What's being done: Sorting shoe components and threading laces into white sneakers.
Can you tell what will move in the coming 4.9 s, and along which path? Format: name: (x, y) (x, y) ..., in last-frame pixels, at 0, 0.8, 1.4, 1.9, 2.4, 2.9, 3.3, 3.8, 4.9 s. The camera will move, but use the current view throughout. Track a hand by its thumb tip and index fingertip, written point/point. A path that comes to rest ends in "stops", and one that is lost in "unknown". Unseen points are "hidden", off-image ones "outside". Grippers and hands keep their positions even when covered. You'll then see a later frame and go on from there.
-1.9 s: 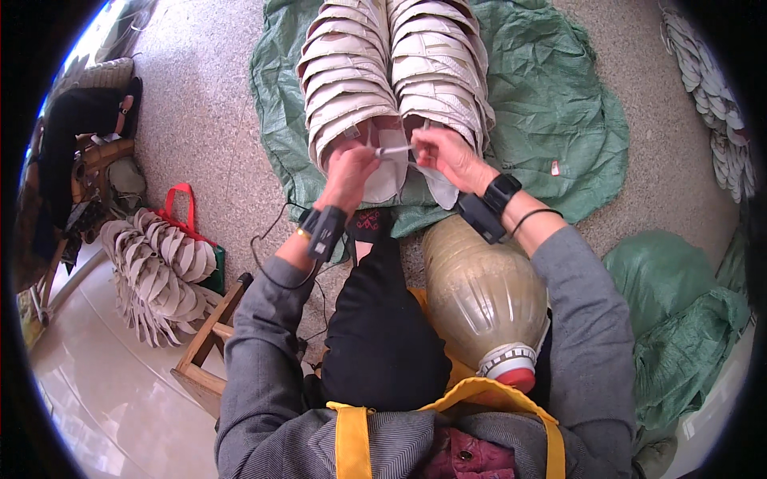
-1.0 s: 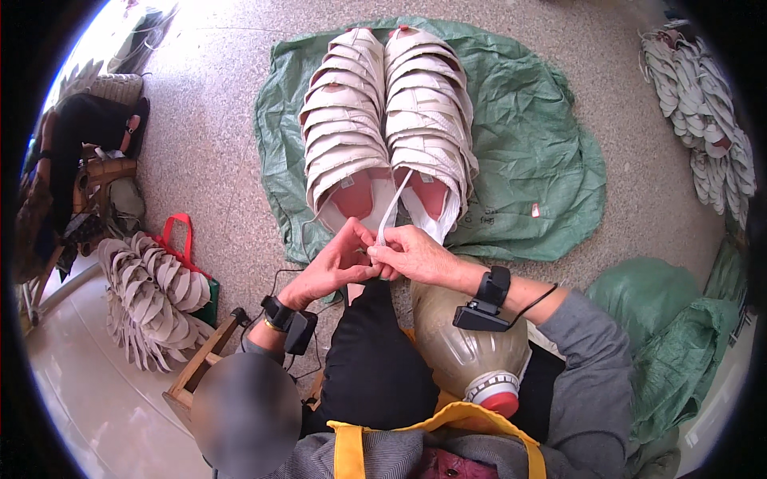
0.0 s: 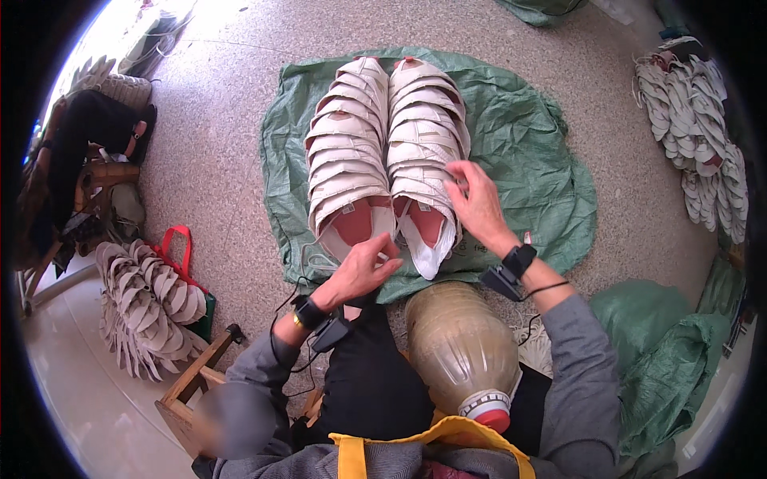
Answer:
stack of white and pink sneaker uppers: (425, 192) (428, 186) (431, 193) (478, 225) (515, 368) hidden hidden outside outside
left hand: (401, 263)/(393, 253) (425, 191)/(426, 194) (419, 187)/(430, 189) (455, 238)/(463, 223) (435, 311)/(442, 241) (309, 454)/(312, 316) outside/(536, 458) outside/(562, 421) (528, 466)/(555, 391)
right hand: (447, 183)/(450, 170) (428, 160)/(454, 132) (425, 175)/(447, 134) (506, 202)/(521, 182) (537, 324)/(548, 300) outside unknown

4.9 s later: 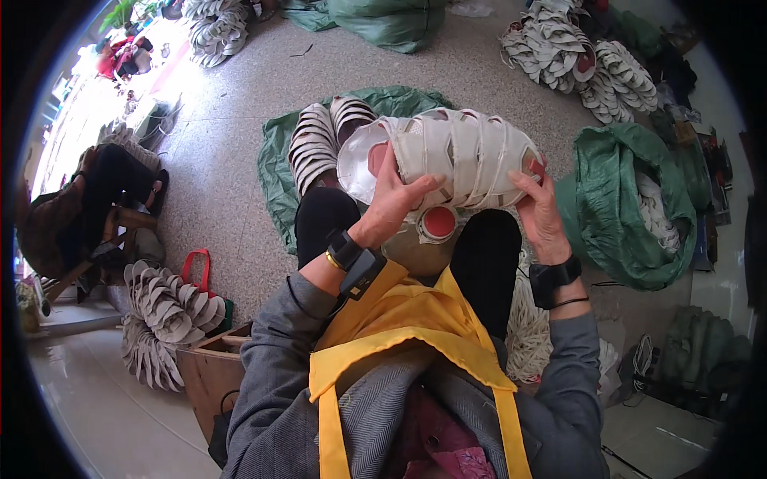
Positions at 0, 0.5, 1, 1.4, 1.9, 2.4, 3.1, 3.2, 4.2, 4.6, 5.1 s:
stack of white and pink sneaker uppers: (443, 158) (450, 173) (454, 178) (484, 164) (461, 202) (440, 211) (445, 212) (445, 212) (447, 217) stops
left hand: (446, 179)/(421, 136) (431, 167)/(434, 141) (444, 181)/(446, 159) (452, 174)/(454, 150) (433, 238)/(435, 210) (428, 256)/(430, 241) (423, 234)/(416, 215) (423, 236)/(416, 217) (446, 259)/(462, 244) (445, 266)/(461, 245) (439, 253)/(442, 219)
right hand: (515, 174)/(512, 147) (523, 198)/(510, 159) (527, 202)/(514, 163) (545, 192)/(535, 147) (492, 253)/(471, 207) (450, 267)/(434, 236) (440, 279)/(437, 270) (439, 279)/(437, 271) (479, 244)/(487, 242) (477, 251)/(480, 242) (469, 253)/(474, 240)

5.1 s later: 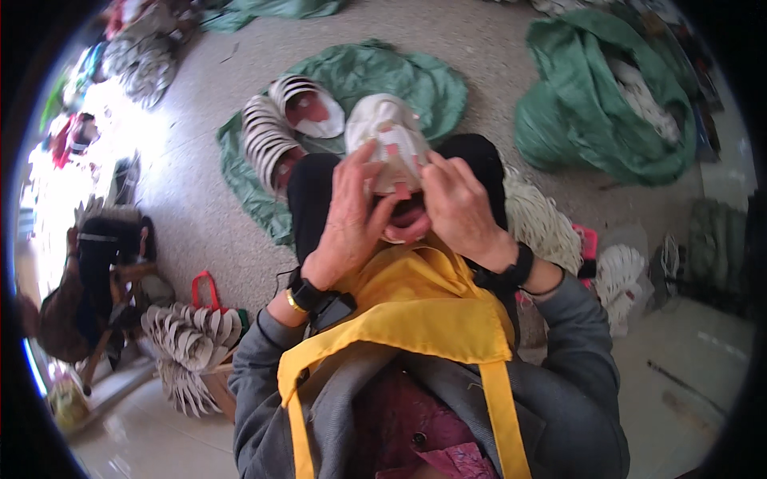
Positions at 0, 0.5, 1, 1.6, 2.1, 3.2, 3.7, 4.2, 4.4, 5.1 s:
flat white shoelace: hidden hidden hidden hidden (546, 143) (487, 192) (493, 164) (454, 132) (457, 141) (395, 164)
left hand: (395, 199)/(382, 162) (383, 191)/(369, 162) (380, 192)/(366, 162) (375, 187)/(363, 165) (384, 194)/(366, 160) (506, 156)/(486, 172) (500, 149)/(474, 164) (373, 117)/(366, 144) (377, 128)/(372, 152) (377, 166)/(363, 154)
right hand: (429, 188)/(427, 172) (438, 184)/(438, 171) (522, 207)/(528, 204) (525, 195)/(524, 199) (553, 87)/(543, 89) (501, 211)/(498, 214) (499, 154)/(475, 155) (539, 137)/(535, 147) (538, 147)/(539, 152) (425, 164)/(424, 157)

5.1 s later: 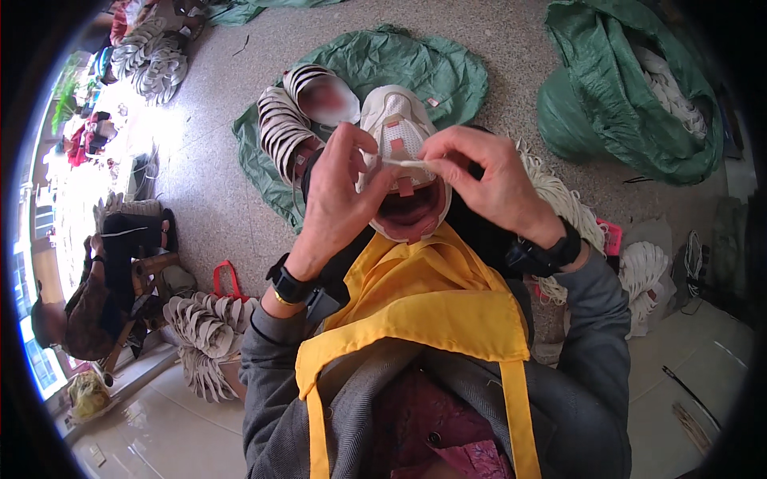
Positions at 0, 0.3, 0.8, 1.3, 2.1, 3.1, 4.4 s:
flat white shoelace: (405, 163) (404, 187) (408, 206) (412, 215) (428, 147) (431, 140) (426, 134)
left hand: (386, 165)/(371, 153) (381, 184)/(381, 166) (382, 203)/(383, 184) (387, 207)/(389, 190) (398, 147)/(379, 142) stops
right hand: (436, 163)/(436, 156) (429, 189)/(432, 183) (429, 210)/(427, 203) (437, 218)/(434, 210) (441, 144)/(447, 145) (428, 139)/(432, 136) (429, 130)/(430, 130)

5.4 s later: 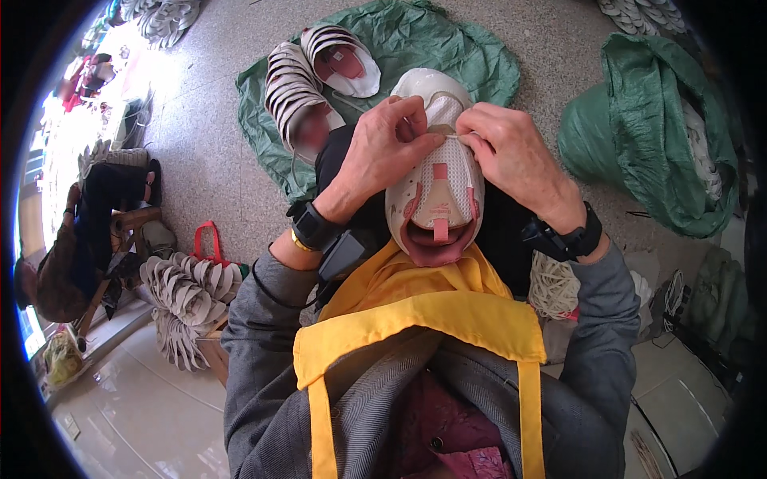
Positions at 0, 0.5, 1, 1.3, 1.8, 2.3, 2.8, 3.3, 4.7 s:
flat white shoelace: (458, 137) (456, 135) (459, 133) (459, 134) (463, 128) (463, 131) (463, 130) (463, 131) (432, 135)
left hand: (439, 140)/(415, 134) (438, 142)/(415, 134) (441, 139)/(418, 133) (439, 142)/(417, 135) (441, 140)/(418, 133) (441, 139)/(420, 133) (441, 138)/(421, 131) (438, 140)/(425, 130) (422, 139)/(419, 129)
right hand: (469, 131)/(469, 131) (467, 128)/(465, 121) (470, 130)/(473, 129) (469, 135)/(474, 134) (454, 129)/(460, 135) (458, 132)/(458, 137) (455, 133)/(460, 132) (458, 135)/(462, 134) (445, 131)/(447, 121)

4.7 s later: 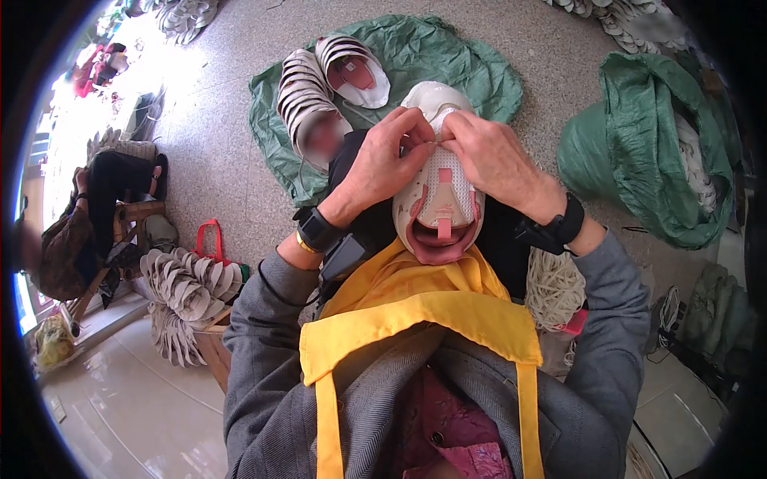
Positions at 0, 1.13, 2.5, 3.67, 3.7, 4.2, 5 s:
left hand: (430, 147)/(427, 137) (335, 156)/(332, 153) (239, 184)/(237, 187) (161, 195)/(160, 197) (153, 199)/(153, 200) (136, 229)/(137, 232) (144, 217)/(142, 220)
right hand: (451, 140)/(453, 131) (521, 164)/(524, 159) (561, 202)/(558, 196) (638, 212)/(637, 199) (636, 211)/(634, 199) (645, 223)/(643, 216) (656, 244)/(653, 245)

